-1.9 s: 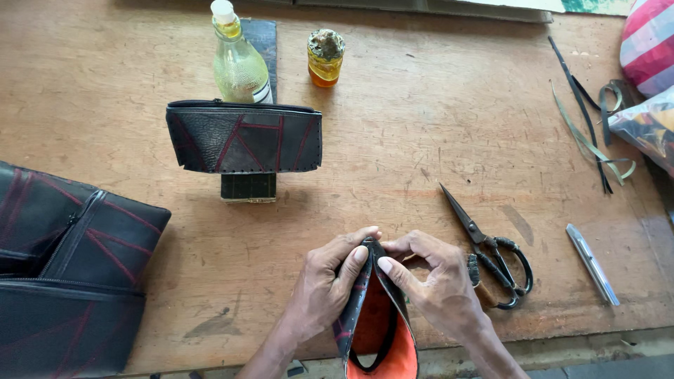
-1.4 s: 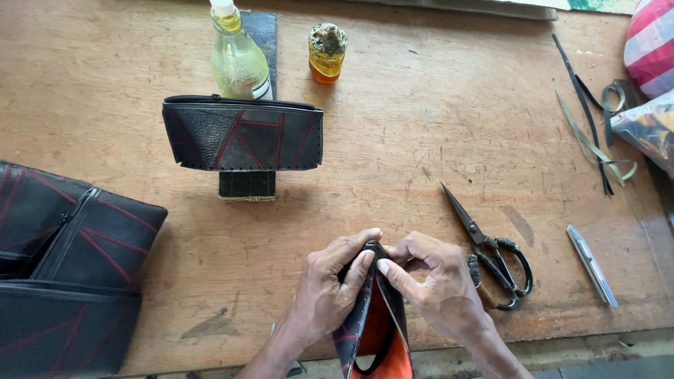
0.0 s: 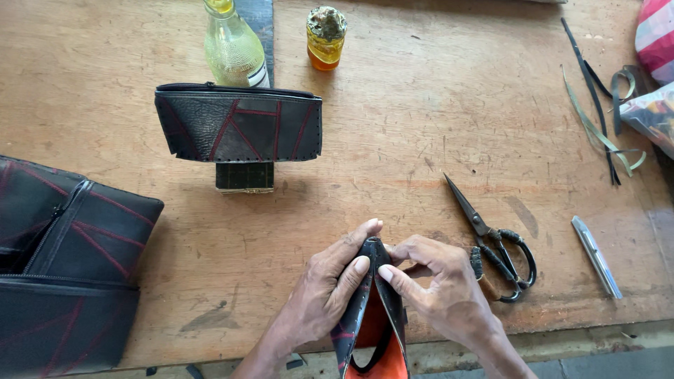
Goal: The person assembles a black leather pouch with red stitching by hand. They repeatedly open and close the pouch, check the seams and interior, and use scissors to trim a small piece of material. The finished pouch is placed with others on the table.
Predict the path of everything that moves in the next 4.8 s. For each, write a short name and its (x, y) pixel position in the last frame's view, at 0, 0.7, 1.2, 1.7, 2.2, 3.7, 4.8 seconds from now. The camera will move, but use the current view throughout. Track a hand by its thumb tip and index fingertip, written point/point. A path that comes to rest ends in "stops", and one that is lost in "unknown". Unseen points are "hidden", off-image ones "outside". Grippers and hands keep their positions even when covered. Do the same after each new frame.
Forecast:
black leather pouch with red stitching and orange lining: (371, 311) (369, 311) (370, 312) (369, 314) (372, 313) (356, 300) (358, 302)
left hand: (366, 258)/(375, 221) (368, 261)/(375, 220) (369, 266)/(373, 222) (364, 283)/(368, 219) (366, 281)/(369, 222) (349, 305)/(337, 225) (360, 324)/(340, 230)
right hand: (381, 273)/(383, 258) (384, 273)/(390, 261) (384, 285)/(387, 265) (383, 281)/(386, 259) (379, 283)/(387, 267) (372, 303)/(387, 249) (392, 301)/(385, 249)

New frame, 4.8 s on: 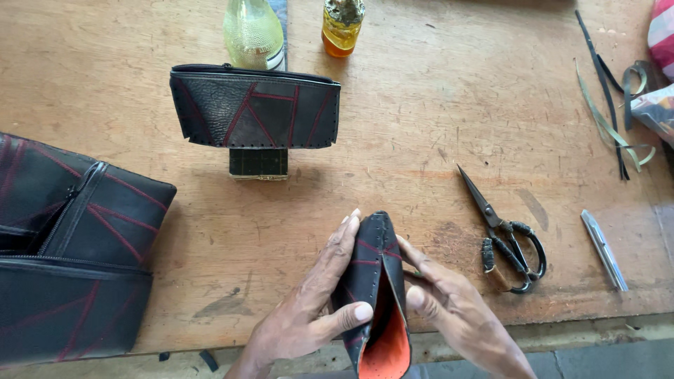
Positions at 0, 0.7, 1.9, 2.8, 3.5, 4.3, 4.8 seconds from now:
black leather pouch with red stitching and orange lining: (373, 292) (372, 294) (379, 294) (377, 288) (380, 290) (369, 277) (371, 277)
left hand: (376, 313)/(355, 219) (371, 305)/(354, 222) (379, 297)/(362, 219) (380, 289)/(367, 213) (381, 273)/(377, 211) (373, 310)/(336, 303) (373, 270)/(358, 243)
right hand: (408, 291)/(398, 239) (390, 306)/(400, 249) (384, 291)/(401, 260) (387, 269)/(408, 278) (388, 263)/(401, 276) (392, 278)/(404, 243) (383, 275)/(385, 258)

